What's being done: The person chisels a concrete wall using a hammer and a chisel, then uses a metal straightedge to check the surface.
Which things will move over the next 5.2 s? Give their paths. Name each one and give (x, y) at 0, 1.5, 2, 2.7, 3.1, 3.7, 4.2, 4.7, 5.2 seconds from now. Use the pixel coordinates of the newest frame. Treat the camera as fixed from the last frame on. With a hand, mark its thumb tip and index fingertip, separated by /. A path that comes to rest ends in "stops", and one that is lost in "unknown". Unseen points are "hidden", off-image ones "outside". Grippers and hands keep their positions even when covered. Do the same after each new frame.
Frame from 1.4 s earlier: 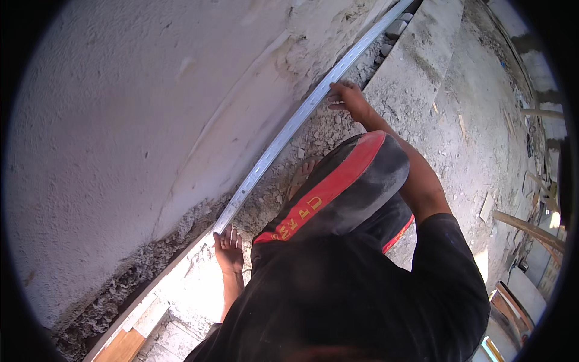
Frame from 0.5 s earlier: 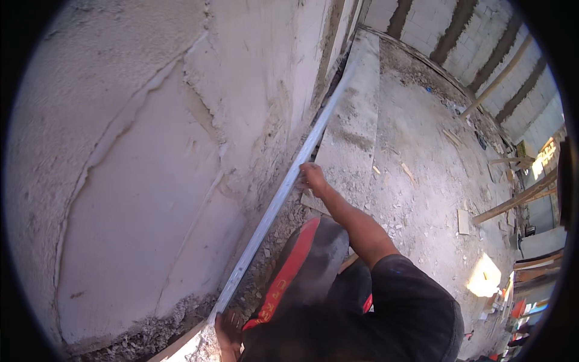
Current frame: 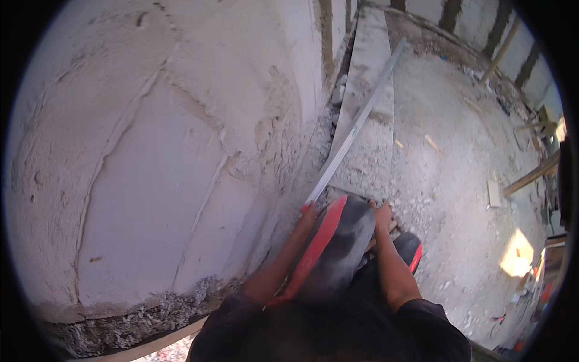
long metal straightedge: (358, 125) (428, 92) stops
wooden-handled hammer: (385, 230) (414, 248) (415, 279) (531, 228) (508, 225) (495, 243) (479, 253) (489, 249) (430, 243)
chisel with orange grip: (304, 209) (360, 224) (383, 232) (309, 157) (287, 152) (289, 147) (297, 143) (298, 130) (301, 128)
left hand: (295, 205)/(308, 207) (355, 232)/(361, 223) (382, 241)/(381, 242) (320, 148)/(326, 168) (284, 138)/(297, 151) (303, 139)/(309, 149) (296, 134)/(309, 140) (298, 120)/(310, 129) (297, 115)/(309, 123)
right hand: (373, 202)/(384, 202) (404, 259)/(404, 254) (405, 286)/(403, 286) (519, 259)/(508, 260) (500, 247)/(481, 238) (496, 262)/(480, 259) (481, 256)/(467, 258) (498, 218)/(477, 231) (437, 198)/(400, 220)

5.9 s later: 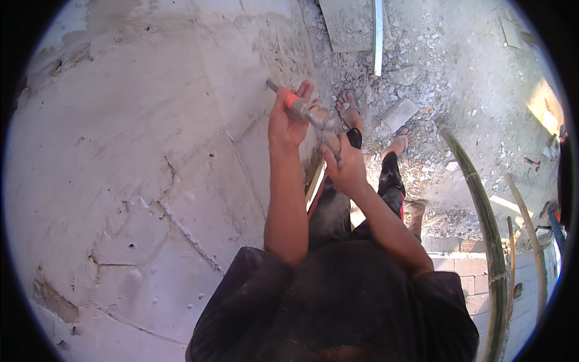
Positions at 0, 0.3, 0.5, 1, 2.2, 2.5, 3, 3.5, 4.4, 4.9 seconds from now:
wooden-handled hammer: (331, 140) (331, 143) (347, 188) (374, 164) (387, 148) (351, 151) (386, 131) (418, 146) (319, 120) (410, 128)
chisel with orange grip: (286, 97) (285, 97) (286, 97) (293, 103) (290, 77) (281, 85) (298, 91) (286, 75) (274, 77) (285, 63)
left hand: (280, 89)/(292, 91) (276, 88)/(288, 89) (276, 88)/(288, 89) (287, 95)/(298, 97) (275, 70)/(291, 64) (271, 77)/(283, 74) (294, 82)/(303, 84) (279, 66)/(288, 66) (265, 73)/(276, 73) (279, 56)/(290, 55)
right hand: (325, 157)/(334, 140) (322, 160)/(333, 147) (324, 171)/(332, 157) (359, 172)/(368, 161) (355, 147)/(352, 140) (338, 160)/(343, 137) (374, 136)/(375, 140) (404, 147)/(397, 149) (326, 149)/(331, 129) (401, 128)/(396, 134)

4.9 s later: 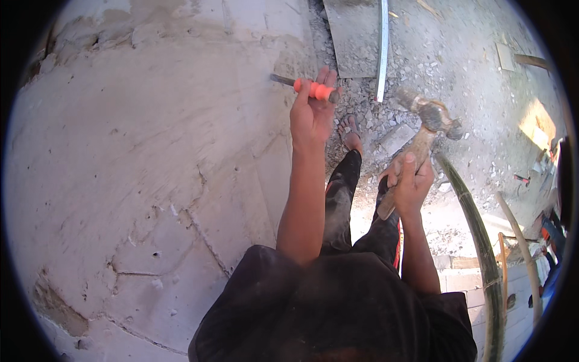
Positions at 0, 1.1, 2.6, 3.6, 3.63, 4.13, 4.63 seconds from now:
wooden-handled hammer: (416, 152) (396, 132) (417, 172) (399, 167) (400, 167) (418, 183) (362, 177)
chisel with orange grip: (307, 87) (306, 72) (308, 93) (314, 126) (312, 126) (309, 126) (308, 131)
left hand: (302, 80)/(313, 80) (295, 67)/(309, 60) (299, 85)/(312, 84) (309, 128)/(320, 123) (307, 128)/(318, 123) (302, 125)/(314, 119) (303, 128)/(314, 123)
right hand: (409, 152)/(404, 157) (380, 131)/(372, 127) (405, 169)/(392, 169) (392, 168)/(390, 178) (393, 169)/(390, 178) (410, 185)/(403, 188) (361, 183)/(357, 188)

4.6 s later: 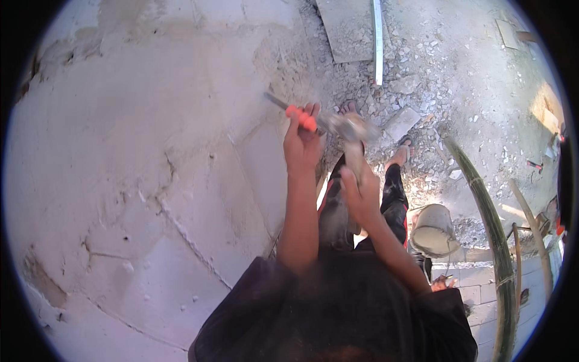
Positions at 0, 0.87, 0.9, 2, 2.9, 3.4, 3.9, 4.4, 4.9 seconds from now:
wooden-handled hammer: (354, 158) (376, 155) (380, 157) (365, 147) (460, 153) (509, 78) (502, 53) (399, 39) (325, 49)
chisel with orange grip: (295, 113) (301, 102) (301, 105) (276, 95) (288, 49) (286, 43) (277, 33) (274, 27) (269, 48)
left hand: (289, 110)/(302, 104) (291, 106)/(304, 102) (291, 105)/(305, 100) (265, 88)/(279, 81) (285, 44)/(296, 43) (279, 38)/(289, 38) (269, 29)/(280, 27) (258, 25)/(274, 20) (269, 44)/(279, 42)
right hand: (351, 165)/(349, 172) (365, 159)/(362, 156) (368, 159)/(365, 158) (352, 154)/(349, 151) (452, 149)/(444, 157) (516, 68)/(484, 71) (498, 47)/(463, 33) (379, 30)/(371, 41) (324, 55)/(331, 68)

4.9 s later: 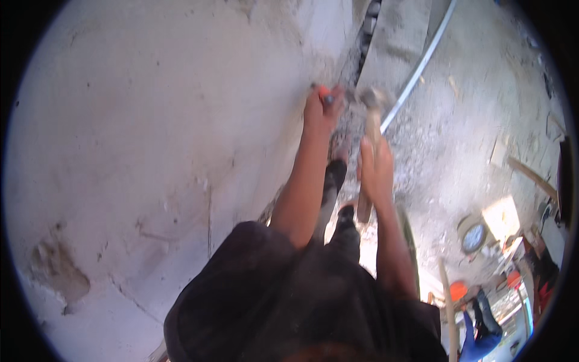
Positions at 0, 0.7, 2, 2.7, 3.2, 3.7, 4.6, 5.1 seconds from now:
wooden-handled hammer: (372, 140) (385, 241) (430, 293) hidden hidden hidden hidden hidden
chisel with orange grip: (323, 92) (331, 196) hidden hidden hidden hidden hidden hidden
left hand: (325, 89)/(333, 93) (334, 196)/(334, 192) unknown
right hand: (370, 146)/(367, 152) (380, 224)/(381, 230) (426, 288)/(426, 284) unknown

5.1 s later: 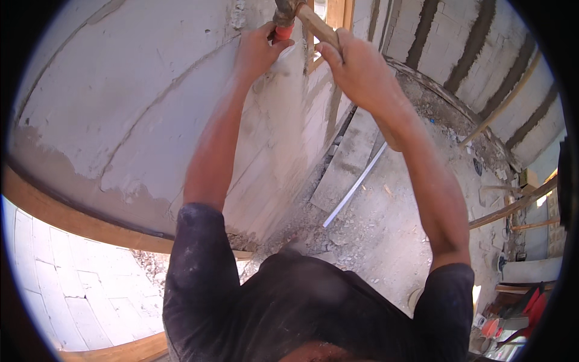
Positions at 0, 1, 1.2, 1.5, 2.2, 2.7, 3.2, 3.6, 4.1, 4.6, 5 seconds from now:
wooden-handled hammer: (326, 36) (372, 77) (382, 70) (387, 65) (322, 52) (322, 110) hidden hidden hidden hidden hidden
chisel with orange grip: (282, 33) (256, 61) (258, 61) (257, 58) (254, 55) (266, 117) (282, 229) (286, 228) (291, 225) (338, 225) (368, 209)
left hand: (289, 45)/(278, 34) (269, 74)/(258, 61) (267, 72)/(255, 58) (265, 68)/(254, 53) (262, 69)/(253, 56) (275, 119)/(267, 111) (286, 236)/(283, 233) (282, 238)/(277, 237) (299, 232)/(291, 236) (343, 225)/(338, 233) (373, 213)/(368, 221)
right hand: (325, 35)/(344, 44) (359, 78)/(367, 88) (372, 76)/(372, 81) (371, 73)/(372, 76) (311, 76)/(329, 73) (327, 124)/(336, 115) (355, 242)/(357, 247) (377, 274)/(378, 279) (406, 310)/(407, 314) (454, 282)/(455, 285) (461, 257)/(462, 260)

